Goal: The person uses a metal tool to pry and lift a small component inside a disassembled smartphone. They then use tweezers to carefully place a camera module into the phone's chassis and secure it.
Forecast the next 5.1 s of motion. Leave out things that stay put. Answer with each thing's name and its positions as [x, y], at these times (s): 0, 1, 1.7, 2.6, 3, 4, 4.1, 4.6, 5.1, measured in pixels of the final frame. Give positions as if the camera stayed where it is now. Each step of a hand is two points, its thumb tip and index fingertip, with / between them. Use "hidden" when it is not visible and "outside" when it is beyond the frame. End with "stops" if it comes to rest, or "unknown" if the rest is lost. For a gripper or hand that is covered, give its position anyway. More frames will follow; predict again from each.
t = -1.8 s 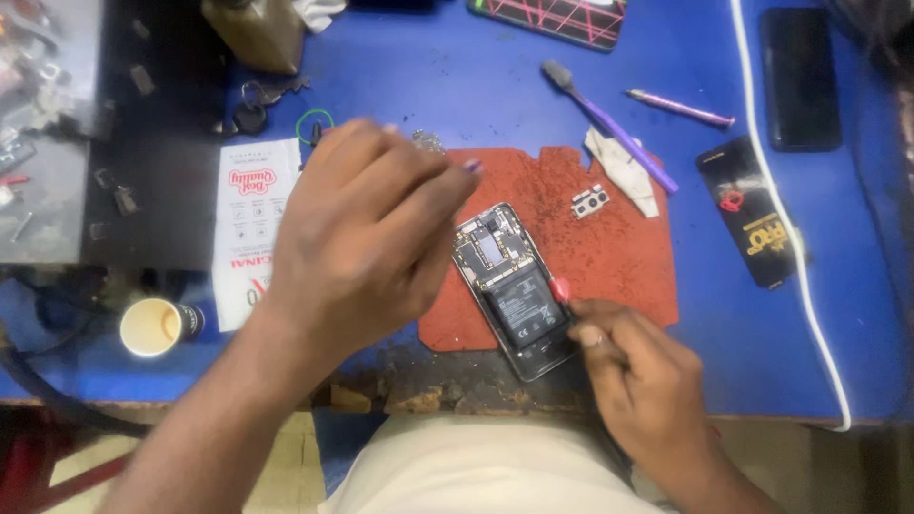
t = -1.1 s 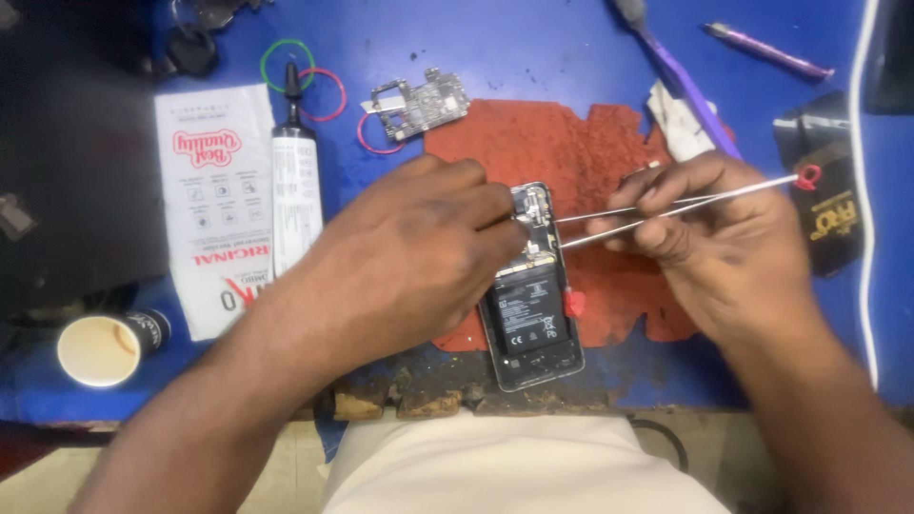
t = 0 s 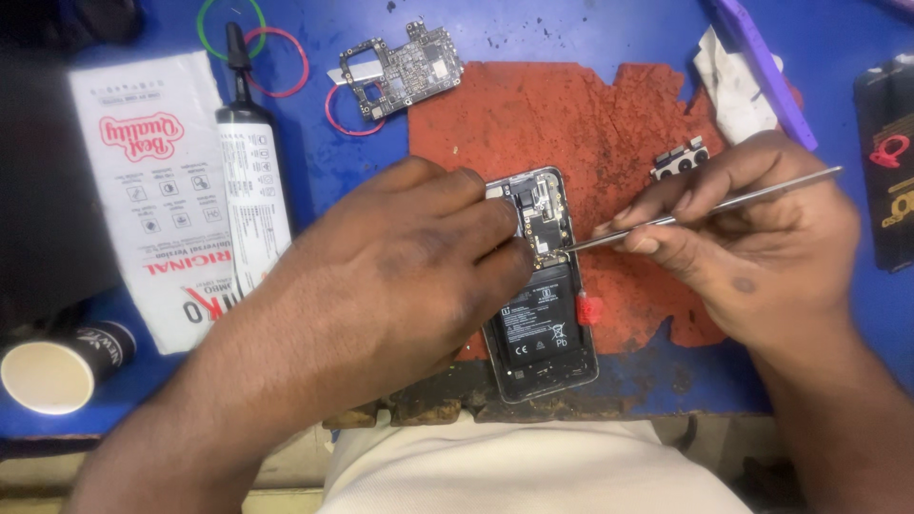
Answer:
left hand: [479, 298]/[496, 273] [493, 337]/[498, 296] [490, 341]/[513, 282] [497, 336]/[516, 275] [496, 336]/[514, 276] [496, 332]/[515, 276] [497, 330]/[516, 275] [505, 326]/[519, 275] [501, 330]/[510, 278]
right hand: [653, 224]/[693, 203] [638, 228]/[674, 208] [634, 229]/[667, 207] [640, 232]/[677, 206] [641, 231]/[678, 206] [638, 228]/[672, 207] [636, 230]/[670, 209] [636, 230]/[669, 207] [638, 246]/[677, 223]

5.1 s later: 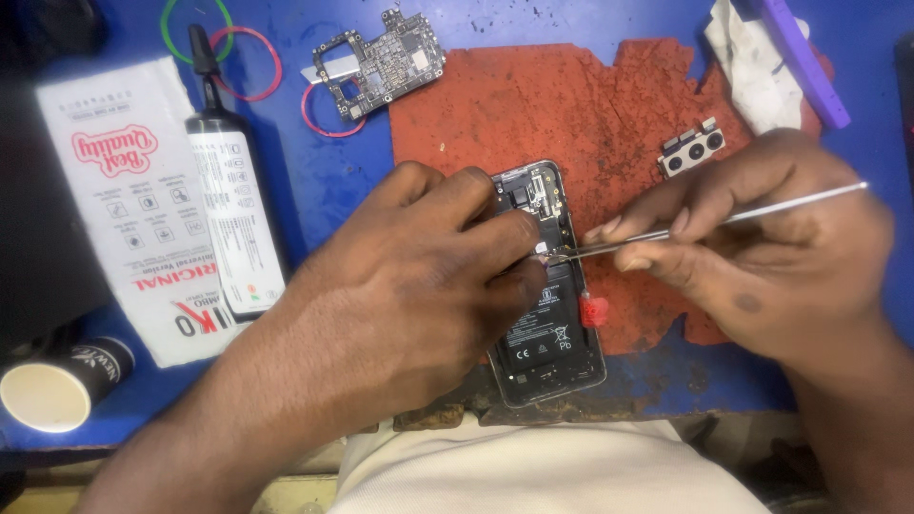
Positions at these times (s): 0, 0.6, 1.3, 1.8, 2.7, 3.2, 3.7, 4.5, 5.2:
metal tweezers: [714, 221] [717, 242] [719, 245] [733, 262] [728, 270] [716, 267] stops
left hand: [503, 333]/[512, 278] [502, 335]/[513, 274] [500, 334]/[508, 277] [497, 340]/[497, 294] [500, 337]/[493, 300] [500, 333]/[503, 291] [501, 335]/[498, 298] [512, 330]/[511, 290] [517, 330]/[505, 301]
right hand: [650, 240]/[694, 216] [647, 248]/[681, 236] [653, 253]/[690, 243] [655, 270]/[677, 261] [653, 274]/[672, 272] [651, 278]/[674, 252] stops

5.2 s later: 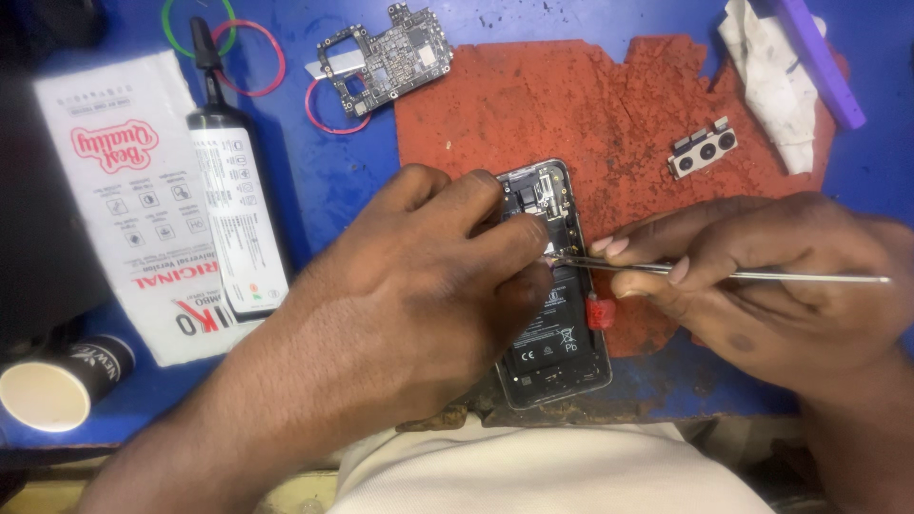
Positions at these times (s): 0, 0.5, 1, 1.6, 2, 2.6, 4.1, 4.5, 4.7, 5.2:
left hand: [521, 330]/[510, 299] [520, 327]/[510, 298] [522, 331]/[511, 296] [515, 337]/[514, 296] [506, 330]/[516, 285] [508, 333]/[521, 283] [512, 340]/[530, 285] [510, 345]/[523, 291] [504, 341]/[522, 288] [500, 360]/[503, 320]
right hand: [655, 281]/[688, 245] [656, 282]/[686, 248] [654, 283]/[688, 246] [660, 288]/[686, 251] [670, 291]/[685, 276] [664, 291]/[673, 276] [660, 294]/[683, 264] [654, 288]/[683, 258] [652, 277]/[687, 247] [650, 279]/[687, 252]

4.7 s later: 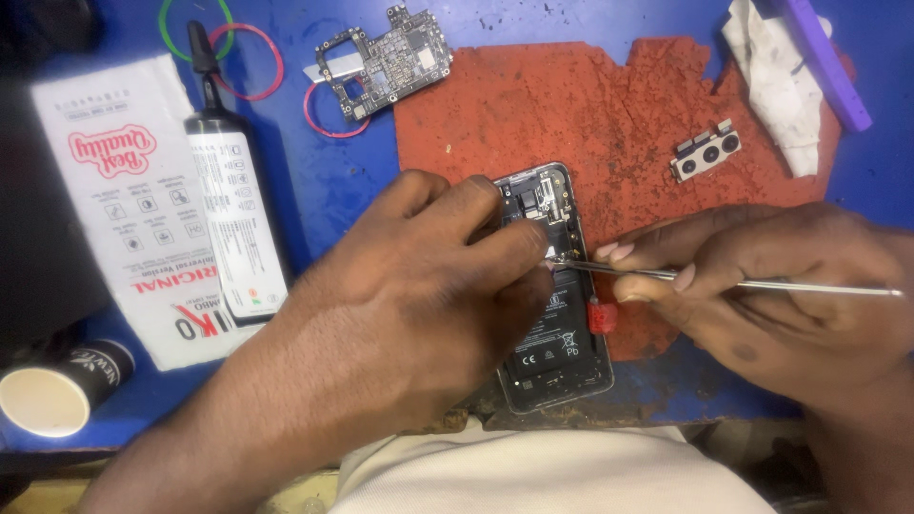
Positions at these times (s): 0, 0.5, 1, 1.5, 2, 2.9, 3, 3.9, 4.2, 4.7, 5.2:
metal tweezers: [728, 283] [728, 283] [728, 280] [733, 289] [724, 289] [726, 287] [727, 286] [721, 289] [722, 290] [724, 290] [753, 255]
left hand: [504, 339]/[522, 286] [501, 359]/[503, 318] [505, 353]/[509, 324] [503, 350]/[514, 305] [500, 343]/[508, 293] [509, 350]/[521, 310] [504, 351]/[518, 313] [514, 347]/[516, 320] [512, 350]/[520, 313] [508, 354]/[511, 327] [497, 343]/[498, 305]
right hand: [653, 275]/[689, 245] [651, 277]/[688, 250] [649, 272]/[692, 242] [650, 289]/[676, 272] [647, 292]/[679, 266] [645, 290]/[677, 258] [646, 293]/[678, 261] [646, 304]/[658, 281] [648, 300]/[669, 267] [651, 298]/[672, 265] [730, 276]/[735, 261]

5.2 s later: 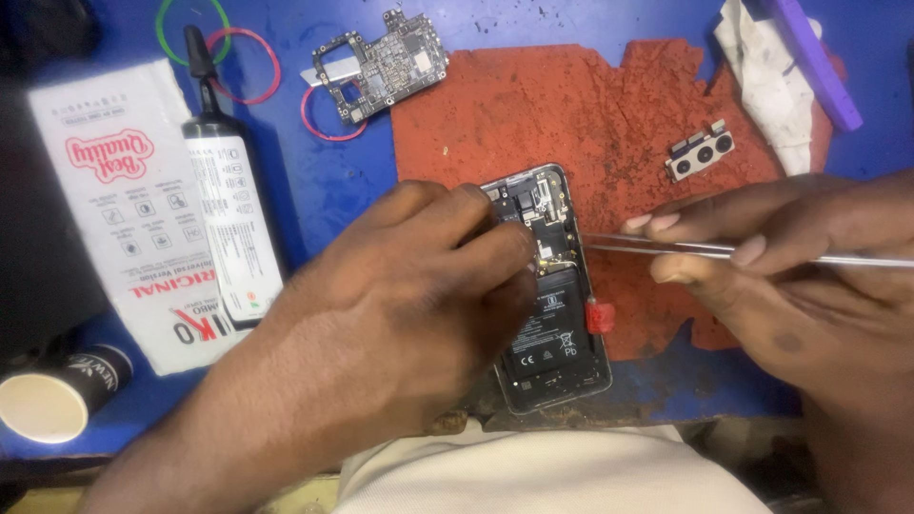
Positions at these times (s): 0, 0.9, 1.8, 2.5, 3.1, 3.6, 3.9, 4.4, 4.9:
metal tweezers: [750, 254] [752, 267] [753, 262] [768, 255] [751, 249] [743, 243] [742, 240] [741, 241] [739, 248]
left hand: [495, 344]/[496, 306] [505, 333]/[531, 278] [533, 338]/[555, 285] [526, 333]/[574, 283] [505, 356]/[557, 275] [496, 367]/[560, 271] [497, 365]/[561, 276] [503, 364]/[567, 271] [505, 363]/[564, 272]
right hand: [726, 275]/[731, 261] [670, 277]/[685, 278] [695, 274]/[707, 281] [691, 260]/[668, 204] [711, 259]/[737, 232] [682, 250]/[723, 222] [688, 246]/[724, 215] [684, 250]/[722, 221] [680, 258]/[712, 236]

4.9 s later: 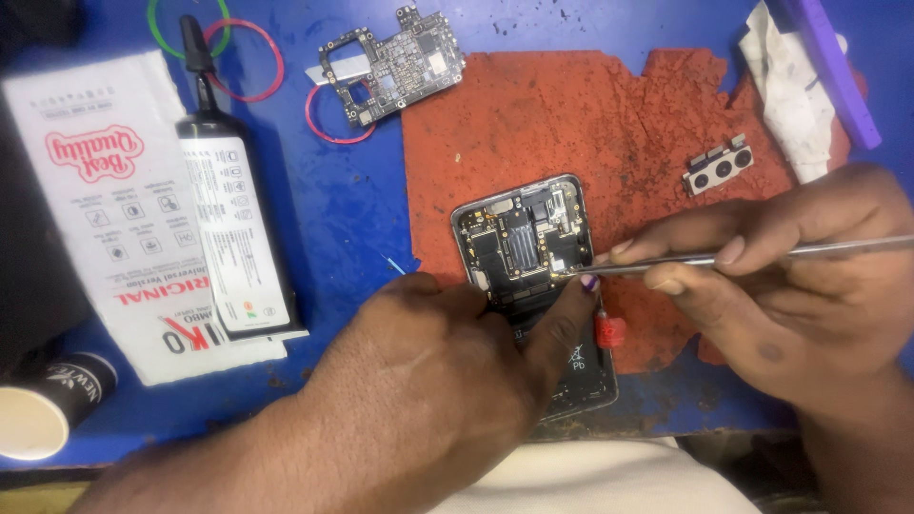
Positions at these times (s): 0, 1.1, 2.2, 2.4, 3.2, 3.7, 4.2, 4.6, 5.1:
metal tweezers: [745, 256] [744, 257] [814, 221] outside [774, 174] [602, 285] [573, 273] [720, 246] [643, 294]
triple-lens camera module: [718, 166] [718, 166] [718, 166] [718, 166] [710, 178] [538, 252] [529, 251] [514, 265] [522, 260]
left hand: [508, 369]/[569, 276] [507, 368]/[570, 279] [515, 352]/[582, 278] [506, 351]/[571, 280] [448, 215]/[461, 179] [457, 165]/[453, 109] [462, 207]/[457, 133] [484, 267]/[490, 211] [486, 274]/[505, 211]
right hand: [685, 264]/[719, 243] [690, 267]/[725, 250] [781, 252]/[747, 219] [833, 204]/[822, 173] [687, 194]/[754, 143] [554, 299]/[551, 213] [539, 289]/[539, 196] [622, 209]/[657, 188] [597, 264]/[601, 234]

